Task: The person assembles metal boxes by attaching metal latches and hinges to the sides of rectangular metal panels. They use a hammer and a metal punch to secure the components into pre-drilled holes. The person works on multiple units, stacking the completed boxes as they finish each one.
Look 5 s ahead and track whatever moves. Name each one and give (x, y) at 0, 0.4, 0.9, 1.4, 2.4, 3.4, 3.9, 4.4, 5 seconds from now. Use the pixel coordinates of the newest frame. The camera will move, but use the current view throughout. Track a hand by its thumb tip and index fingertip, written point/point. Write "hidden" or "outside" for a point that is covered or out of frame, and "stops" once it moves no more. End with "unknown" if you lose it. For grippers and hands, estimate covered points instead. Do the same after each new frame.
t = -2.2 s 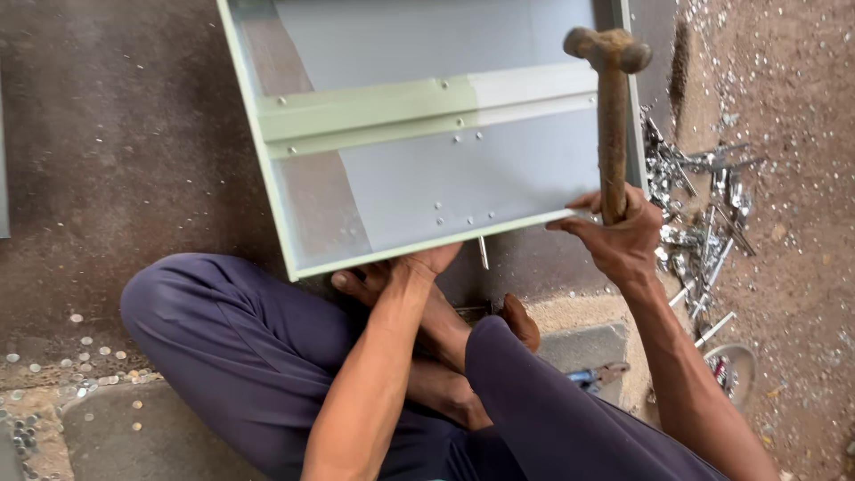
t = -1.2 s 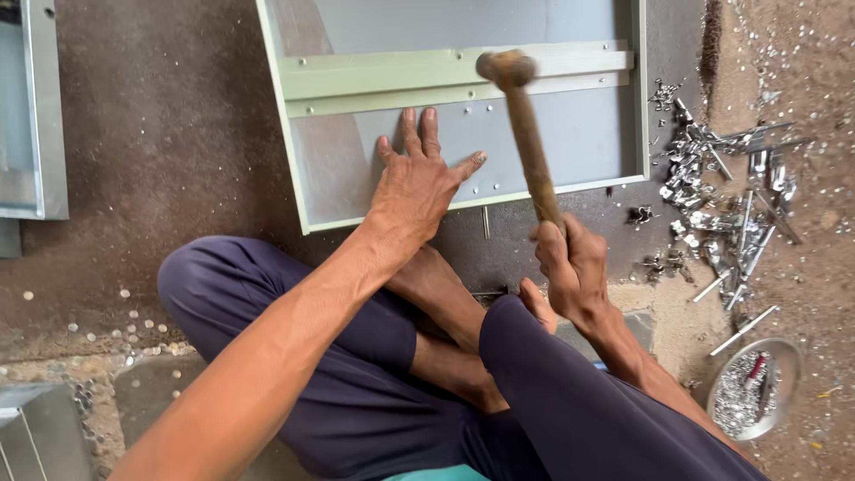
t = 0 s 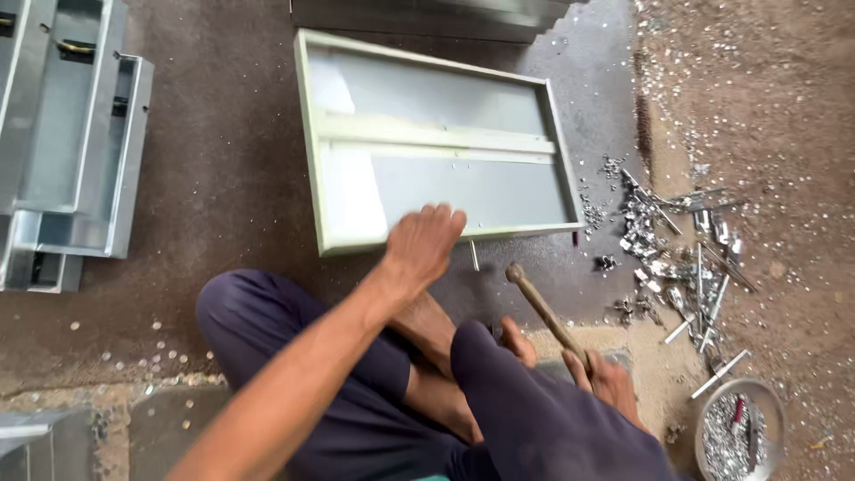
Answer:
wooden-handled hammer: (548, 314) (604, 316) stops
pale green metal panel with latch: (441, 140) (424, 98) outside outside outside hidden hidden hidden hidden
pale green metal panel: hidden hidden hidden hidden hidden outside (685, 31) (525, 124) (491, 180)
grey metal anvil block: hidden (187, 443) (187, 443) (187, 443) (187, 443) (187, 443) (187, 443) (493, 156) hidden
left hand: (437, 234)/(457, 211) (275, 135)/(160, 94) outside outside outside (462, 308)/(467, 296) (532, 277)/(529, 216) (453, 78)/(452, 91) (423, 220)/(420, 205)
right hand: (565, 355)/(574, 358) (379, 173)/(390, 137) (187, 225)/(191, 181) outside outside (571, 33)/(569, 29) (663, 134)/(686, 131) (460, 172)/(507, 132) (580, 287)/(586, 276)

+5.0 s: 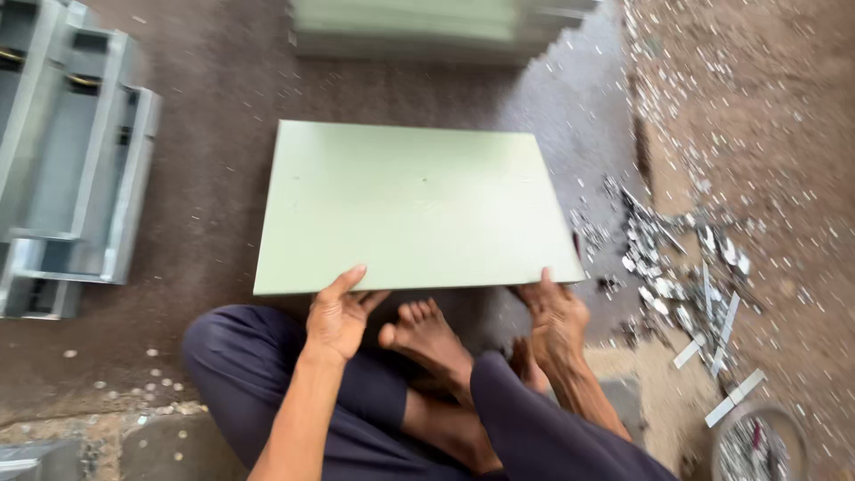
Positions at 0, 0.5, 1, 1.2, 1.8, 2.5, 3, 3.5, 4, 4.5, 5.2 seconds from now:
wooden-handled hammer: (523, 296) (523, 296) (523, 296) (523, 296) (523, 296) (617, 379) (601, 365) (618, 378) (637, 406) stops
pale green metal panel: (417, 204) (439, 196) stops
steel sliding latch bolt: hidden (780, 416) (780, 416) (780, 416) (780, 416) (780, 416) (780, 416) (780, 416) (780, 416) (723, 373) (713, 334)
left hand: (363, 266)/(357, 251) (408, 288)/(405, 290) (635, 331)/(621, 329) (612, 331)/(602, 335) (607, 313)/(606, 298) (571, 329)/(571, 318) (573, 319)/(565, 306) (580, 308)/(580, 303) (564, 307)/(565, 302) (574, 306)/(571, 300) (525, 270)/(525, 258)
right hand: (538, 277)/(543, 262) (608, 299)/(616, 294) (646, 341)/(655, 325) (731, 324)/(754, 315) (656, 316)/(660, 304) (631, 413)/(632, 393) (623, 411)/(621, 392) (675, 397)/(670, 402) (721, 350)/(718, 349) (734, 358)/(732, 352) (750, 333)/(735, 306)

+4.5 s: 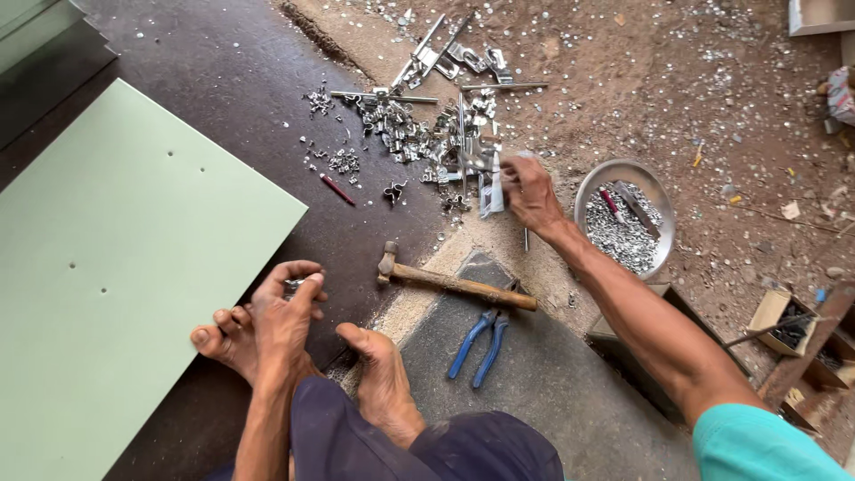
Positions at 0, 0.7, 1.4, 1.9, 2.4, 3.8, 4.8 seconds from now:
steel sliding latch bolt: (508, 194) (483, 164) (486, 161) (480, 186) (292, 219) (183, 331) (145, 375)
small steel guide bracket: hidden hidden (26, 388) (26, 388) (26, 388) (156, 316) (135, 355)
small steel guide bracket: hidden hidden (142, 341) (159, 343) (178, 376) (238, 327) (222, 356)
small steel latch catch: hidden hidden (91, 355) (91, 355) (91, 355) (177, 330) (235, 313)
left hand: (319, 274)/(319, 266) (235, 293)/(230, 279) (86, 353)/(67, 326) (157, 358)/(153, 342) (172, 379)/(156, 371) (167, 334)/(157, 321) (176, 403)/(163, 391)
right hand: (514, 167)/(511, 162) (512, 134)/(488, 118) (510, 157)/(503, 142) (493, 196)/(505, 175) (320, 222)/(326, 230) (245, 319)/(236, 329) (222, 333)/(206, 323)

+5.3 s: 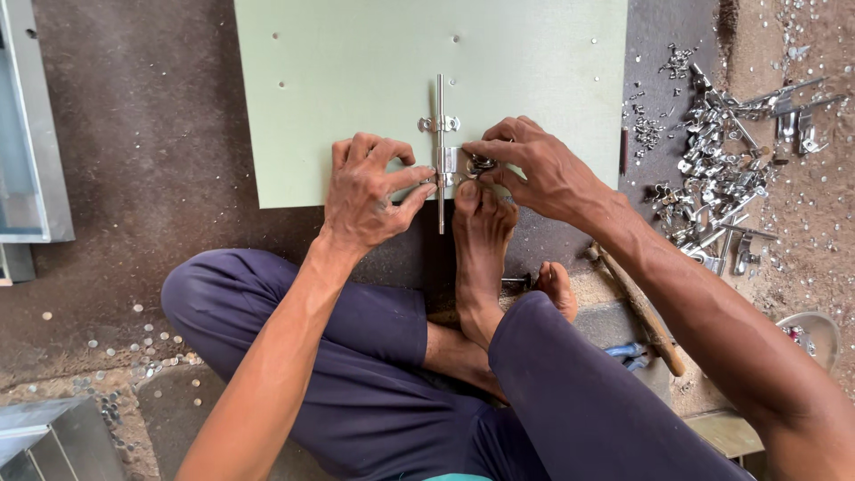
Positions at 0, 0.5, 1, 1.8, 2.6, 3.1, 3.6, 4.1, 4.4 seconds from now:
steel sliding latch bolt: (445, 156) (458, 161) (468, 155) (429, 165) (422, 163) (420, 166) (425, 166) (424, 165) (442, 162)
small steel guide bracket: (440, 124) (450, 113) (450, 103) (437, 108) (435, 107) (434, 105) (436, 108) stops
dark red marking pen: (624, 150) (624, 150) (632, 148) (466, 190) (435, 188) (463, 101) (458, 99) (468, 105) (519, 170)
left hand: (428, 194)/(428, 179) (438, 114)/(425, 94) (453, 179)/(444, 79) (447, 176)/(438, 82) (449, 170)/(439, 85) (448, 168)/(439, 82) (446, 166)/(443, 89) (450, 168)/(441, 86) (454, 168)/(427, 77)
right hand: (494, 179)/(472, 151) (501, 185)/(473, 155) (639, 147)/(652, 135) (462, 194)/(461, 179) (436, 201)/(429, 185) (460, 100)/(460, 90) (451, 105)/(448, 94) (462, 110)/(463, 98) (523, 170)/(512, 174)

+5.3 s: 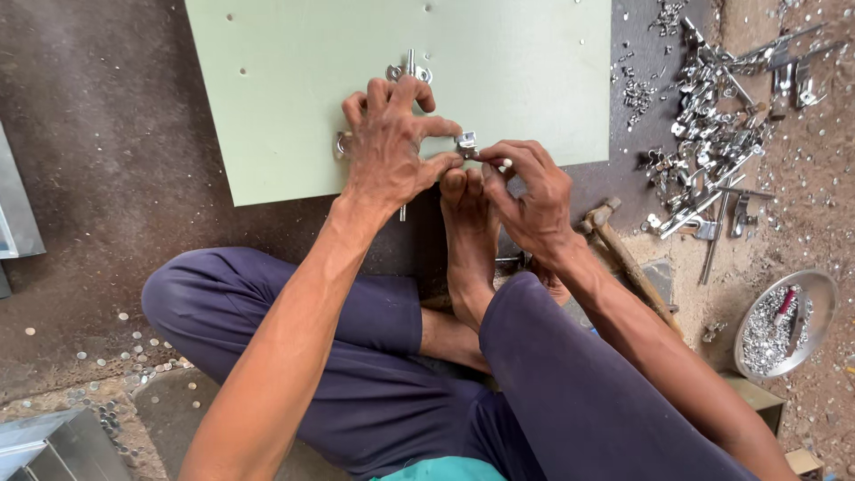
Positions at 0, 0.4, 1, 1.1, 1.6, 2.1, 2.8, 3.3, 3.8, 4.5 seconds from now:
pale green metal panel: (403, 69) (403, 69) (403, 69) (403, 69) (403, 69) (393, 52) (430, 37) (414, 78) (414, 78) (440, 50)
steel sliding latch bolt: (407, 123) (403, 120) (407, 105) (410, 109) (407, 226) (369, 248) stops
small steel guide bracket: (410, 72) (405, 69) (411, 66) (420, 71) (415, 136) (412, 194) hidden hidden hidden hidden
small steel latch catch: (466, 144) (464, 139) (468, 140) (468, 140) (472, 143) (510, 154) (569, 170) stops
dark red marking pen: (497, 160) (489, 156) (546, 170) (540, 187) (486, 146) (547, 170) (555, 189) stops
round-headed metal punch: (510, 259) (510, 259) (510, 259) (510, 259) (510, 259) (510, 259) (510, 259) (510, 259) (510, 165) (222, 109)
left hand: (459, 166)/(456, 134) (460, 159)/(455, 131) (452, 157)/(442, 91) (445, 138)/(415, 61) (389, 244)/(406, 207) (289, 157)/(319, 164) (319, 138)/(334, 131) (447, 224)/(442, 223) (459, 188)/(464, 169) (227, 71)/(214, 66)
right hand: (489, 167)/(488, 149) (481, 158)/(480, 140) (524, 180)/(525, 161) (538, 202)/(544, 178) (490, 161)/(491, 142) (569, 153)/(571, 150) (595, 92)/(594, 118) (600, 192)/(606, 178) (630, 246)/(636, 231) (624, 93)/(641, 81)

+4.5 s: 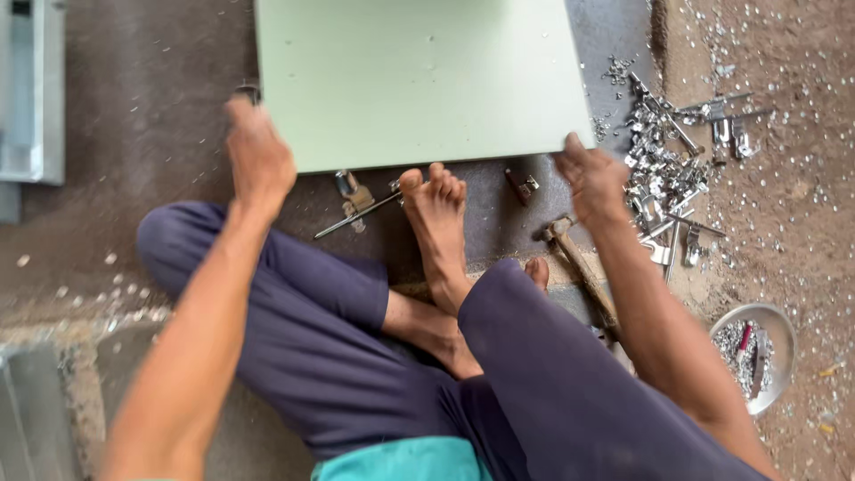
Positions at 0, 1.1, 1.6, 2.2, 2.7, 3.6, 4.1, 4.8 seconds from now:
wooden-handled hammer: (584, 277) (573, 229) (498, 165) (522, 171) (538, 173) (518, 172) (657, 160) (572, 179)
pale green metal panel: (421, 60) (419, 84) stops
round-headed metal punch: (247, 96) (415, 114) (420, 121) (418, 116) (438, 122) (454, 41) (497, 92) (497, 92)
left hand: (253, 80)/(243, 77) (410, 141)/(415, 115) (412, 139)/(417, 120) (412, 139)/(420, 123) (440, 139)/(438, 127) (452, 83)/(457, 75) (480, 119)/(478, 100) (474, 123)/(473, 113)
right hand: (578, 120)/(594, 115) (585, 293)/(588, 268) (539, 224)/(532, 214) (536, 232)/(531, 215) (573, 242)/(572, 226) (542, 227)/(536, 209) (624, 232)/(617, 223) (580, 250)/(581, 224)

